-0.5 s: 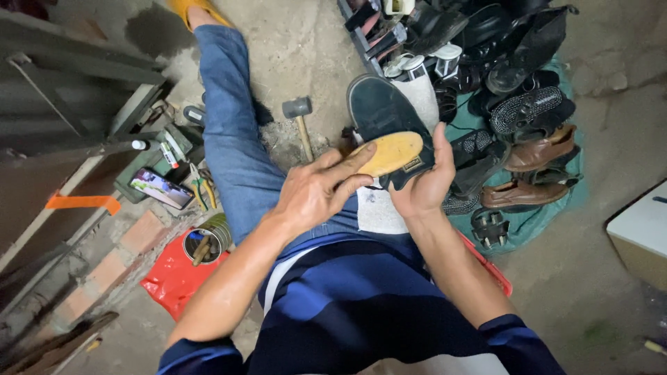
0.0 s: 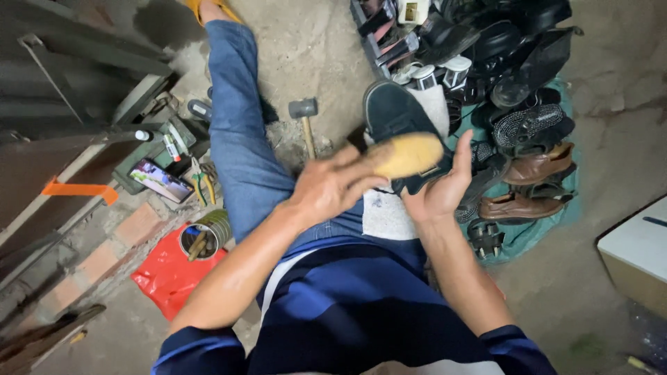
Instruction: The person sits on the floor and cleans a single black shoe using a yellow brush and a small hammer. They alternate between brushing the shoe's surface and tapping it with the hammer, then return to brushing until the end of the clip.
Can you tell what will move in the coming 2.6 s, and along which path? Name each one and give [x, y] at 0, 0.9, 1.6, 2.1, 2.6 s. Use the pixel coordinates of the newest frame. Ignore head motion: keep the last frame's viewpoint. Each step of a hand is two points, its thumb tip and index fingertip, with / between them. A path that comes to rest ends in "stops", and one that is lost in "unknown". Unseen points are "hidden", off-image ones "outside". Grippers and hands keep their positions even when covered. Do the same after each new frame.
yellow shoe brush: [404, 155] [420, 198] [350, 134] [390, 155] [407, 171]
black sneaker with light side stripes: [404, 129] [424, 153] [429, 172] [424, 167] [419, 201]
left hand: [369, 165]/[375, 148] [381, 209]/[383, 196] [354, 166]/[350, 141] [379, 195]/[381, 164] [393, 210]/[403, 185]
right hand: [470, 132]/[422, 114] [379, 189]/[388, 171] [398, 194]/[399, 170] [449, 151]/[441, 121] [490, 167]/[430, 147]

